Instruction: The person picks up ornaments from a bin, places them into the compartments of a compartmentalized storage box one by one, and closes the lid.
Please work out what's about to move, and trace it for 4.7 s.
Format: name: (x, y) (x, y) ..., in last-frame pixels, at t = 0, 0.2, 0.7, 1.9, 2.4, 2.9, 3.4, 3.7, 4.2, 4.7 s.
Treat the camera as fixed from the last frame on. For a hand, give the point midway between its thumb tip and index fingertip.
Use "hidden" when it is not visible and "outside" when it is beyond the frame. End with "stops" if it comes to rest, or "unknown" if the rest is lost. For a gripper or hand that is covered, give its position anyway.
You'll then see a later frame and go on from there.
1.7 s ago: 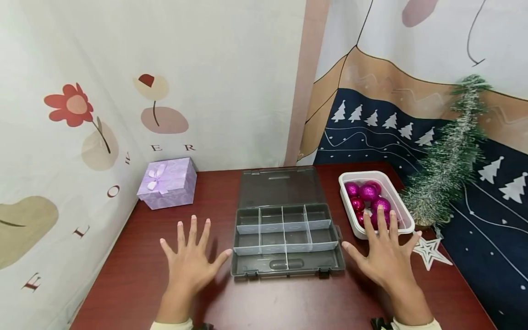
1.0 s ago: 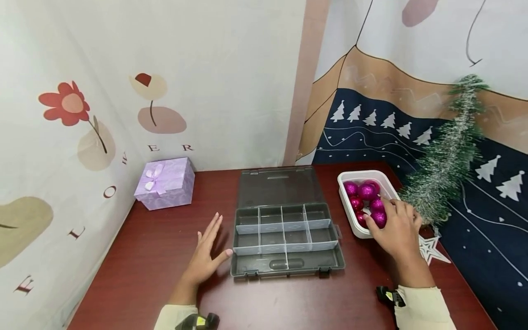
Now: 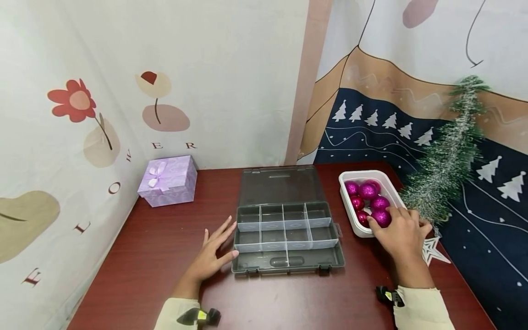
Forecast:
glittery magenta ball ornament: (381, 218) (381, 218) (380, 215) (372, 194) (363, 195) (345, 189) (321, 184) (306, 183) (286, 183) (266, 194)
right hand: (375, 214) (375, 213) (373, 211) (365, 194) (355, 194) (340, 190) (316, 184) (301, 183) (281, 181) (259, 192)

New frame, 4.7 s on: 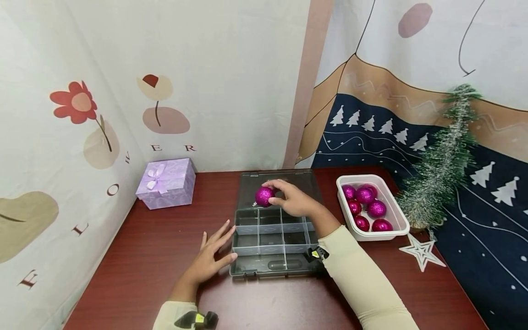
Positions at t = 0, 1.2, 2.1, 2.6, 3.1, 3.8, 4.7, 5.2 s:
glittery magenta ball ornament: (265, 196) (247, 213) (247, 218) stops
right hand: (258, 194) (239, 211) (239, 215) (239, 211) (257, 199) (294, 194) (336, 191) (350, 191)

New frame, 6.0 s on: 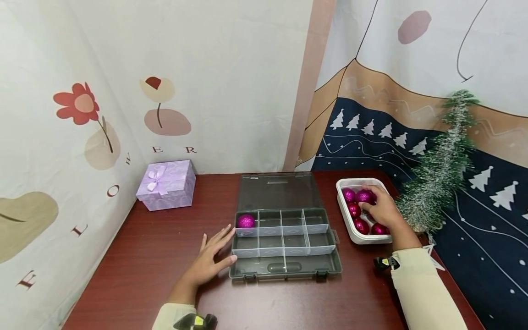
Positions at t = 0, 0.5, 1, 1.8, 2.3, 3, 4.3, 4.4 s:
glittery magenta ball ornament: (364, 197) (364, 198) (365, 195) (358, 188) (344, 189) (319, 192) (282, 198) (281, 198)
right hand: (355, 195) (354, 196) (356, 193) (352, 184) (337, 186) (313, 191) (277, 197) (276, 198)

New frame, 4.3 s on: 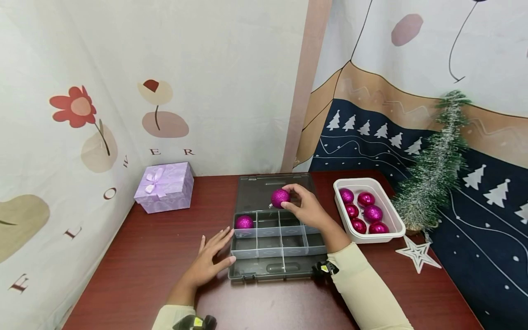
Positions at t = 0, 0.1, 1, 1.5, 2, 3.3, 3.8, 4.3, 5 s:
glittery magenta ball ornament: (280, 198) (279, 199) (269, 212) (267, 216) (267, 220) stops
right hand: (275, 198) (274, 199) (262, 212) (260, 216) (261, 219) (273, 202) (291, 195) (315, 191) (337, 189)

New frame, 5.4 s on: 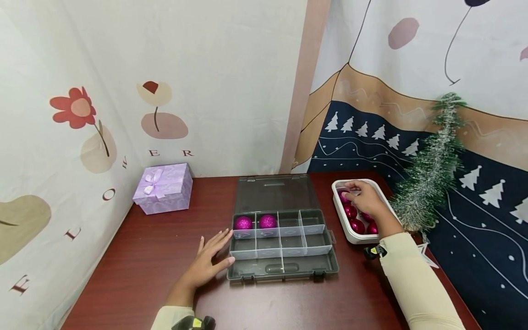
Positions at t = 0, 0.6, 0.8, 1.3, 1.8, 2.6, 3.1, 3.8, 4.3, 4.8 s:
glittery magenta ball ornament: (345, 198) (344, 197) (344, 197) (344, 196) (344, 196) (346, 196) (350, 188) (341, 186) (330, 189) (318, 192)
right hand: (338, 190) (341, 191) (340, 192) (340, 192) (339, 194) (342, 193) (348, 185) (338, 184) (327, 187) (313, 190)

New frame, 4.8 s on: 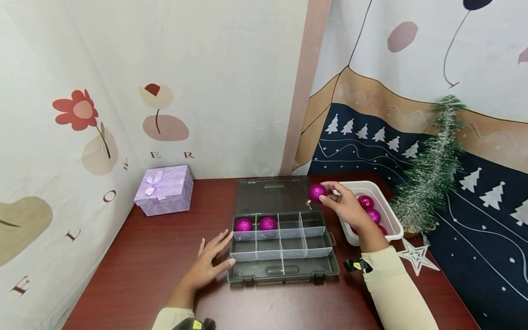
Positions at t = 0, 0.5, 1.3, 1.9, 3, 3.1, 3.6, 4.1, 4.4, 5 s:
glittery magenta ball ornament: (318, 193) (305, 200) (296, 206) (289, 211) (290, 221) stops
right hand: (314, 192) (301, 198) (291, 202) (284, 208) (284, 221) (285, 221) (286, 222) (289, 209) (300, 200) (325, 201)

